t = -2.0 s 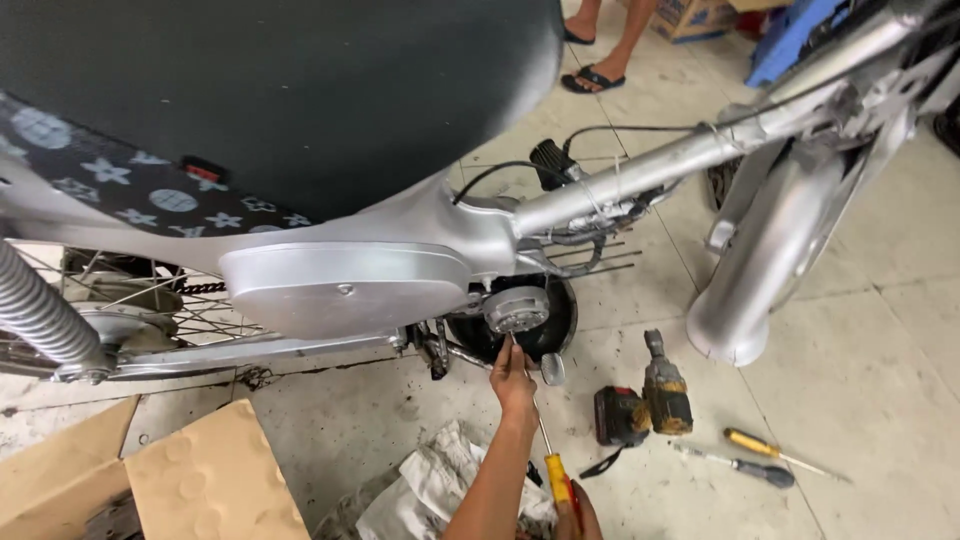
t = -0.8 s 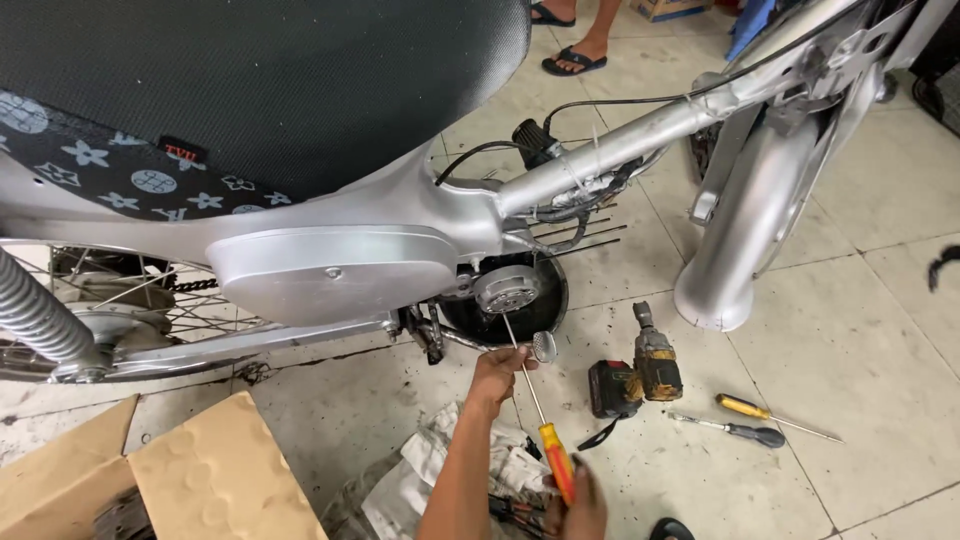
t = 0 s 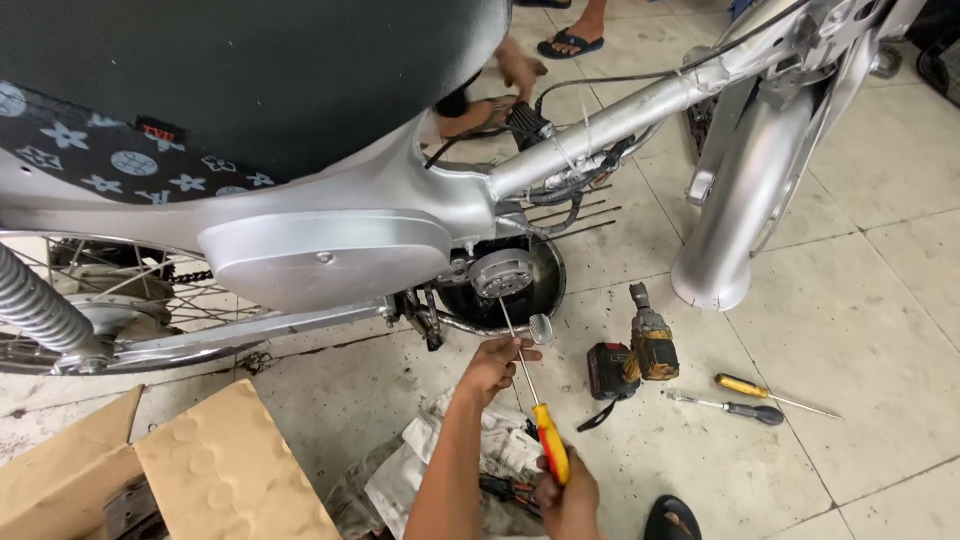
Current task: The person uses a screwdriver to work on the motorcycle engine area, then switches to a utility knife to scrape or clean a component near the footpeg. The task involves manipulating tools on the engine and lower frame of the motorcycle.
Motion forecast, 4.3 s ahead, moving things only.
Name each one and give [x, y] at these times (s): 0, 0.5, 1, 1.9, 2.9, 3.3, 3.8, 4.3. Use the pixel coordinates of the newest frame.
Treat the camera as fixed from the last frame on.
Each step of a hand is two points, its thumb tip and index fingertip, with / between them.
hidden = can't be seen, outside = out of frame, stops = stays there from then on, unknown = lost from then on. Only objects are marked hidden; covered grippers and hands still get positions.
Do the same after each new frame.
long screwdriver with yellow and red handle: [538, 405] [543, 400] [540, 401] [554, 436] [573, 434] [571, 429] [572, 408] [570, 402]
left hand: [521, 342]/[528, 346] [518, 338]/[527, 339] [513, 329]/[520, 333] [486, 330]/[487, 314] [504, 320]/[508, 309] [520, 310]/[526, 297] [529, 300]/[534, 296] [530, 301]/[530, 296]
right hand: [572, 449]/[559, 444] [576, 438]/[558, 435] [564, 433]/[551, 417] [563, 470]/[567, 444] [577, 471]/[584, 439] [587, 463]/[584, 443] [581, 457]/[593, 432] [573, 454]/[587, 424]

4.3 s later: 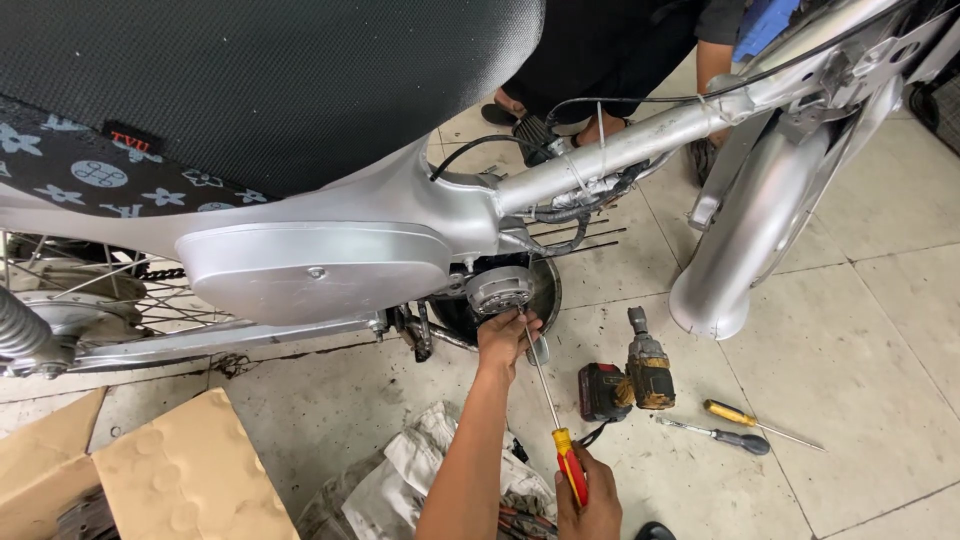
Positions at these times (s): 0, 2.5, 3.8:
long screwdriver with yellow and red handle: [558, 428] [544, 409] [553, 422]
left hand: [522, 319]/[521, 313] [543, 377]/[543, 385] [543, 382]/[552, 381]
right hand: [559, 482]/[575, 451] [585, 460]/[566, 448] [574, 472]/[560, 457]

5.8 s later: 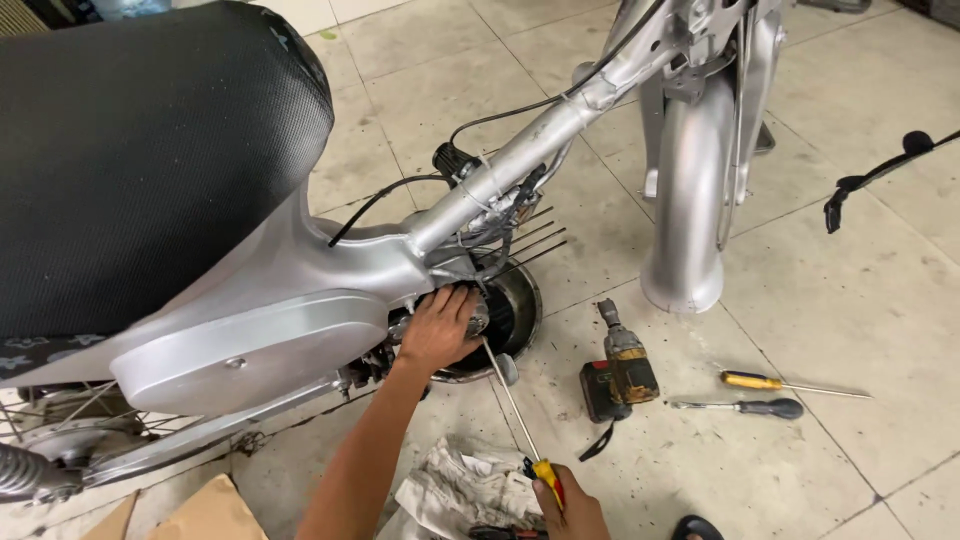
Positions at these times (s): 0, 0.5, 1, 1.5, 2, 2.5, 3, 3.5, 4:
long screwdriver with yellow and red handle: [535, 455] [525, 445] [521, 448] [527, 474] [508, 463] [501, 451] [501, 460] [488, 464] [509, 452]
left hand: [480, 338]/[471, 291] [485, 322]/[473, 290] [488, 318]/[474, 289] [485, 315]/[469, 291] [454, 352]/[463, 295] [446, 341]/[462, 294] [492, 311]/[472, 288] [473, 316]/[464, 293] [462, 341]/[473, 300]
right hand: [538, 485]/[545, 472] [526, 467]/[532, 456] [527, 487]/[529, 452] [551, 478]/[515, 492] [513, 493]/[520, 470] [498, 471]/[510, 453] [478, 513]/[516, 473] [496, 494]/[485, 494] [510, 473]/[513, 465]

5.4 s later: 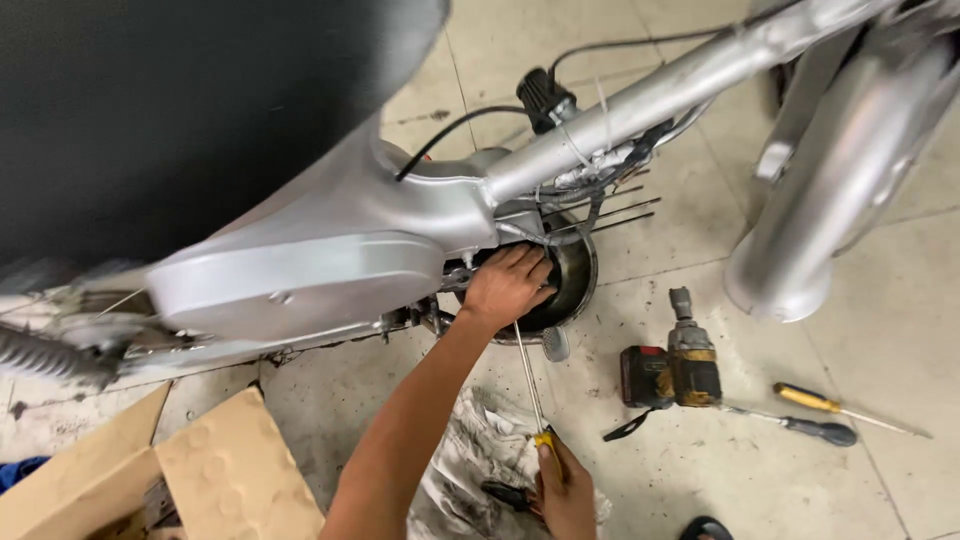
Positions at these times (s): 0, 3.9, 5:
long screwdriver with yellow and red handle: [540, 429] [551, 455] [551, 455]
yellow utility knife: hidden outside [576, 306]
left hand: [551, 286]/[545, 259] outside [515, 398]/[516, 391]
right hand: [543, 450]/[537, 443] [575, 488]/[536, 445] [592, 323]/[590, 307]

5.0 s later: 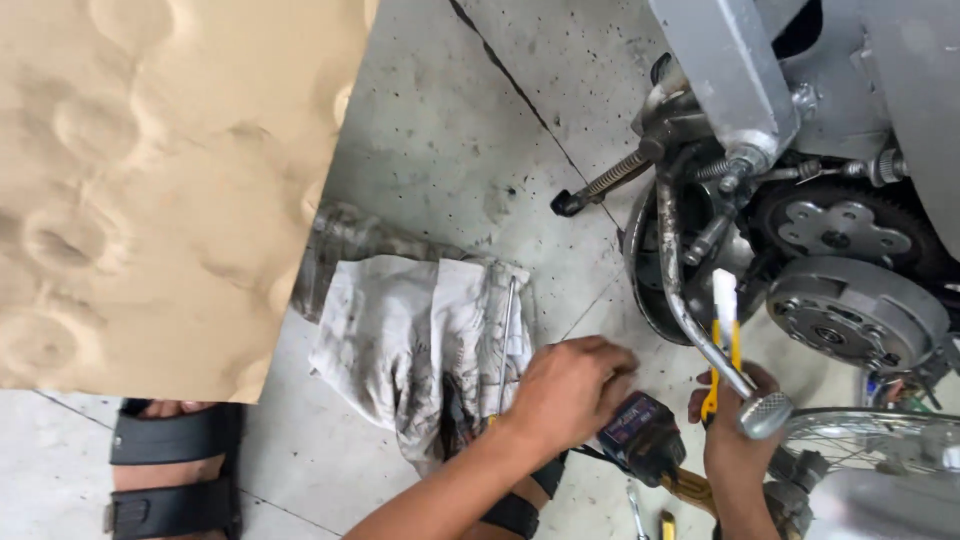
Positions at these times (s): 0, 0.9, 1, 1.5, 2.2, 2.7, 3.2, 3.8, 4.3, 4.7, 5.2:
yellow utility knife: [723, 348] [748, 321] [741, 307] [740, 314] [719, 290] [726, 300] [703, 275] [694, 264] [702, 273] [689, 263] [674, 248]
left hand: [620, 378]/[626, 371] [800, 419]/[738, 390] [799, 417]/[738, 360] [780, 415]/[746, 339] [480, 334]/[482, 301] [482, 342]/[478, 301] [479, 345]/[480, 302] [479, 342]/[480, 304] stops
right hand: [723, 383]/[733, 365] [740, 338]/[748, 316] [738, 326]/[745, 307] [732, 331]/[734, 324] [717, 309]/[719, 300] [724, 312]/[722, 309] [704, 297]/[697, 310] [694, 288]/[691, 293] [699, 290]/[696, 286] [683, 282]/[682, 285] [673, 278]/[673, 275]

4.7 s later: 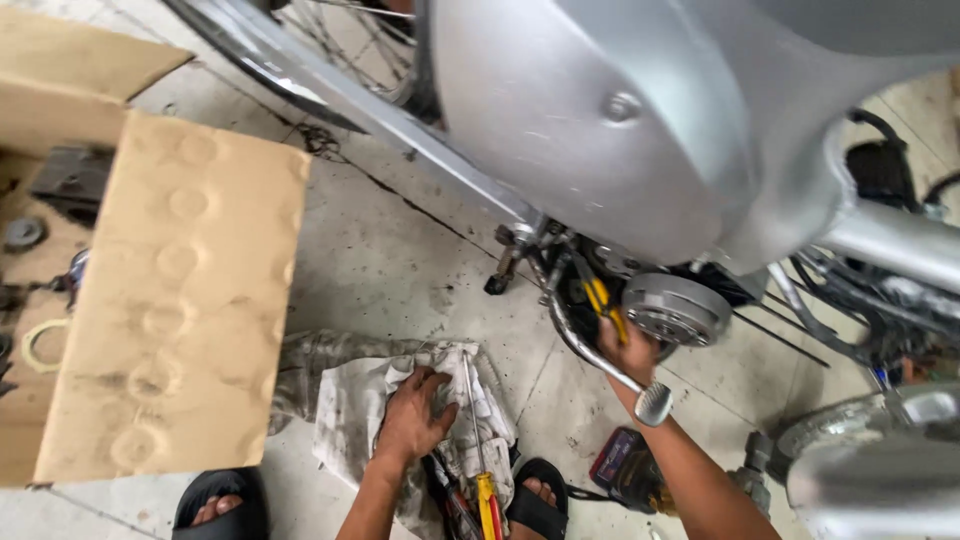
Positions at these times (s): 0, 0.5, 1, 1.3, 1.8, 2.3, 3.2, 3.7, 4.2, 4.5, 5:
yellow utility knife: [603, 303] [585, 295] [588, 298] [614, 347] [496, 439] [476, 475] [734, 424] [676, 361] [683, 356] [732, 378] [763, 383]
dirty white rag: [382, 408] [382, 408] [382, 408] [382, 408] [409, 431] [419, 424] [389, 426] [402, 424] [402, 420] [414, 426] [414, 426]
left hand: [452, 409]/[447, 378] [453, 408]/[448, 380] [451, 405]/[447, 379] [408, 397]/[395, 358] [393, 421]/[399, 419] [428, 446]/[427, 417] [440, 447]/[442, 420] [488, 433]/[475, 433] [504, 431]/[484, 421] [512, 437]/[492, 425] [746, 465]/[718, 410]
right hand: [602, 319]/[606, 322] [591, 318]/[595, 316] [589, 317]/[594, 318] [609, 371]/[608, 367] [507, 463]/[497, 447] [489, 491]/[482, 473] [737, 438]/[732, 417] [687, 387]/[678, 377] [698, 385]/[691, 355] [748, 408]/[744, 383] [781, 413]/[782, 376]

